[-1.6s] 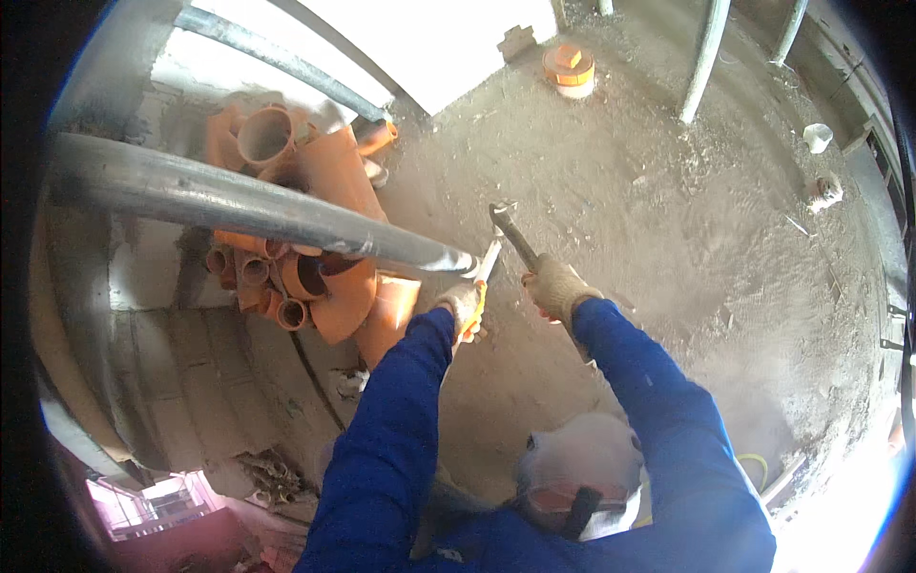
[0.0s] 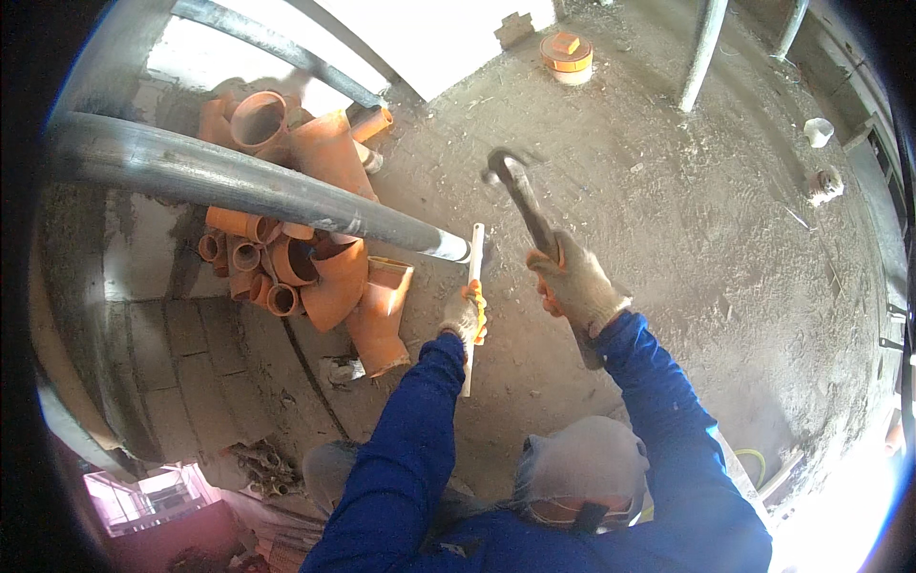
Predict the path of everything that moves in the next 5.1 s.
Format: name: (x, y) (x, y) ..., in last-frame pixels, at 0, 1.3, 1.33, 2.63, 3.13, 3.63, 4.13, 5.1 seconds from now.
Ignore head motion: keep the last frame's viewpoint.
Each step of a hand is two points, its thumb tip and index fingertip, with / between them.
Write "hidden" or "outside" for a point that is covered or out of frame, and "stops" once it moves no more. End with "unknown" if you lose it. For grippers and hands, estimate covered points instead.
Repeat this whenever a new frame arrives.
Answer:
claw hammer: (541, 233) (503, 195) (500, 210) (522, 252) (509, 227) (501, 218) (505, 231) (531, 231)
short white pipe: (472, 301) (465, 293) (466, 293) (476, 300) (469, 300) (466, 297) (463, 278) (467, 289)
left hand: (475, 278)/(481, 300) (473, 268)/(472, 295) (473, 268)/(472, 296) (482, 283)/(483, 301) (476, 274)/(480, 296) (477, 269)/(478, 292) (476, 250)/(472, 276) (472, 282)/(475, 304)
right hand: (530, 261)/(539, 259) (499, 224)/(510, 216) (503, 238)/(513, 233) (516, 268)/(527, 252) (511, 257)/(524, 247) (509, 248)/(517, 245) (505, 248)/(513, 257) (525, 253)/(533, 253)

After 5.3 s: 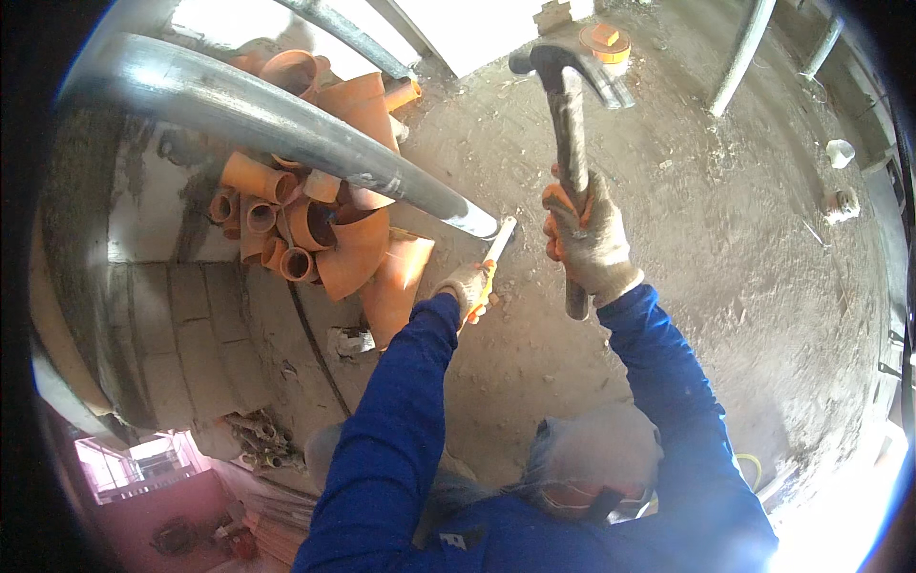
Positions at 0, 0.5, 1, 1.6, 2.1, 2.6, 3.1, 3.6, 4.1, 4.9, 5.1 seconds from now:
claw hammer: (572, 158) (585, 188) (604, 286) (614, 297) (599, 305) (620, 302) (622, 314) stops
short white pipe: (487, 266) (490, 260) (516, 288) (543, 291) (517, 312) (448, 323) (445, 310) (435, 295) (415, 273) (401, 228) (387, 224)
left hand: (493, 259)/(490, 284) (496, 256)/(490, 283) (526, 287)/(525, 299) (543, 304)/(536, 302) (522, 323)/(509, 331) (443, 336)/(439, 330) (437, 325)/(434, 323) (429, 316)/(432, 303) (409, 291)/(408, 278) (433, 152)/(411, 139) (430, 146)/(408, 142)
right hand: (546, 206)/(553, 199) (563, 212)/(567, 210) (601, 287)/(600, 295) (614, 303)/(606, 305) (593, 319)/(593, 319) (611, 311)/(630, 293) (242, 115)/(248, 85) (255, 106)/(270, 81) (242, 117)/(263, 61) (248, 129)/(245, 83) (226, 131)/(226, 83)

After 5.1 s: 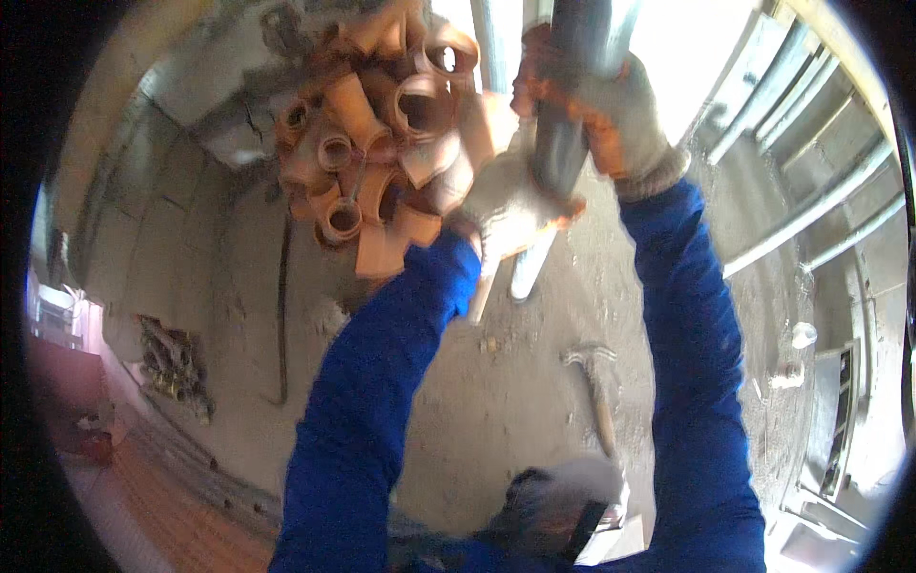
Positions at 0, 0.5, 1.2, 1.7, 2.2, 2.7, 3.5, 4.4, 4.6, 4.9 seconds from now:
claw hammer: (598, 397) (598, 397) (598, 397) (593, 396) (605, 344) (582, 307) (607, 278) (590, 375) (595, 366) (616, 332)
short white pipe: (494, 241) (500, 233) (476, 228) (470, 328) (499, 309) (507, 299) (510, 297) (478, 325) stops
left hand: (575, 208)/(550, 189) (578, 203)/(551, 190) (532, 234)/(507, 163) (469, 340)/(456, 333) (500, 308)/(491, 313) (513, 302)/(504, 314) (516, 296)/(508, 310) (480, 332)/(475, 313) stops
right hand: (536, 89)/(525, 41) (522, 53)/(519, 34) (625, 214)/(633, 179) (582, 418)/(595, 407) (582, 370)/(587, 358) (576, 324)/(579, 301) (583, 295)/(587, 289) (573, 385)/(576, 377) (576, 382)/(581, 363) (581, 358)/(603, 325)

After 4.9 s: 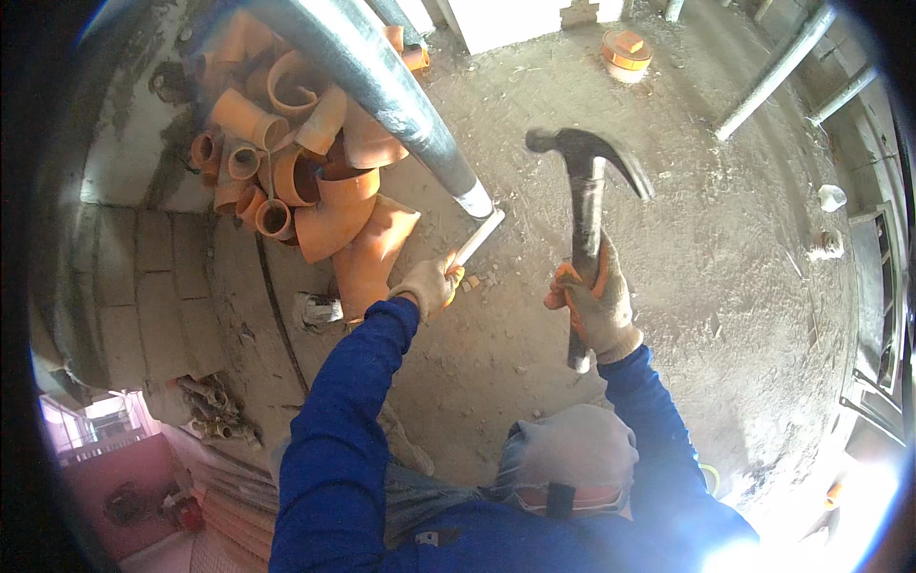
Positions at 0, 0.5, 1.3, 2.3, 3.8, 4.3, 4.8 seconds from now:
claw hammer: (585, 236) (537, 254) (555, 243) (593, 285) (489, 251) (475, 250) (451, 229)
short white pipe: (457, 262) (455, 255) (453, 247) (428, 287) (500, 280) (501, 282) (487, 281)
left hand: (459, 270)/(448, 253) (457, 261)/(450, 258) (455, 254)/(444, 252) (427, 301)/(428, 279) (502, 279)/(503, 288) (502, 275)/(513, 293) (487, 272)/(499, 291)
right hand: (559, 277)/(579, 229) (529, 273)/(541, 238) (529, 269)/(539, 258) (577, 298)/(581, 297) (502, 268)/(514, 252) (498, 265)/(510, 249) (472, 253)/(482, 226)

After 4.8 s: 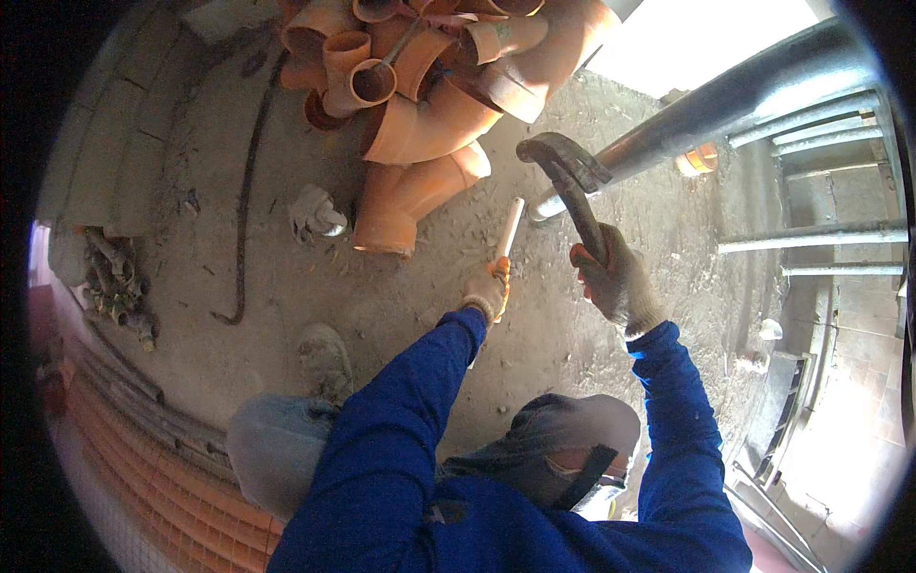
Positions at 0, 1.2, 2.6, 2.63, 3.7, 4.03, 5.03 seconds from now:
claw hammer: (587, 226) (546, 234) (557, 213) (561, 213) (571, 176) (567, 216) (602, 224)
short white pipe: (499, 268) (506, 274) (498, 277) (499, 277) (498, 271) (491, 281) (493, 287)
left hand: (506, 260)/(504, 282) (514, 263)/(505, 283) (507, 274)/(501, 295) (507, 275)/(501, 295) (501, 273)/(502, 291) (495, 283)/(489, 298) (501, 295)/(492, 304)
right hand: (574, 252)/(583, 231) (546, 247)/(559, 235) (552, 254)/(562, 221) (550, 255)/(563, 215) (558, 209)/(569, 199) (557, 238)/(563, 229) (572, 265)/(578, 226)

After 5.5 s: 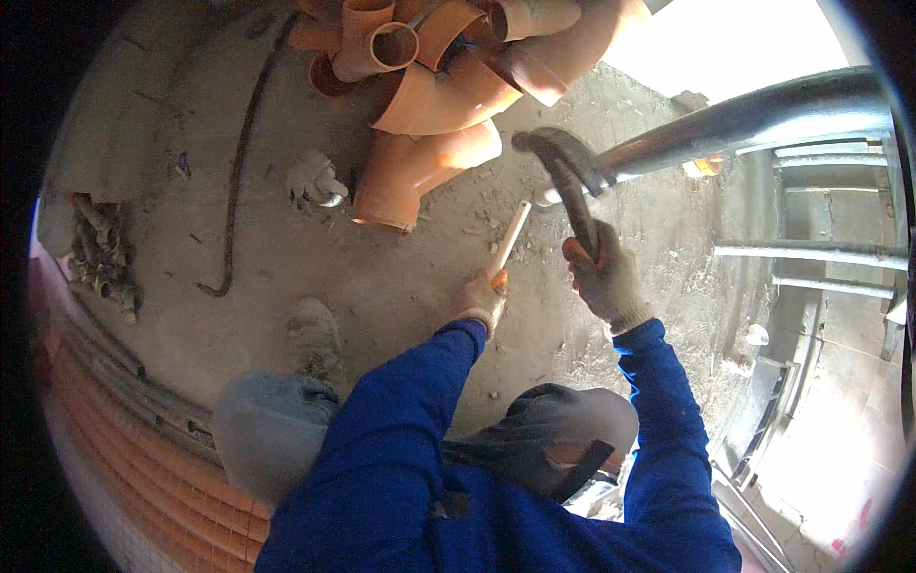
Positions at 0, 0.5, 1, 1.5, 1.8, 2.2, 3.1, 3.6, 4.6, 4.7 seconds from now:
claw hammer: (580, 218) (572, 212) (568, 212) (566, 213) (556, 241) (564, 237) (586, 305) (600, 222) (605, 184) (599, 200)
short white pipe: (494, 268) (496, 265) (496, 263) (497, 265) (495, 267) (498, 262) (488, 248) (489, 251) (487, 246) (487, 244)
left hand: (505, 277)/(489, 283) (504, 278)/(489, 283) (504, 274)/(486, 277) (506, 275)/(494, 283) (505, 272)/(491, 284) (505, 267)/(497, 285) (494, 251)/(490, 268) (496, 252)/(487, 266) (497, 244)/(489, 269) (497, 241)/(488, 267)
right hand: (573, 252)/(580, 231) (569, 243)/(572, 226) (567, 246)/(571, 232) (562, 246)/(570, 230) (558, 255)/(563, 253) (562, 250)/(570, 244) (575, 319)/(581, 323) (577, 252)/(586, 234) (584, 214)/(586, 214) (572, 208)/(585, 200)

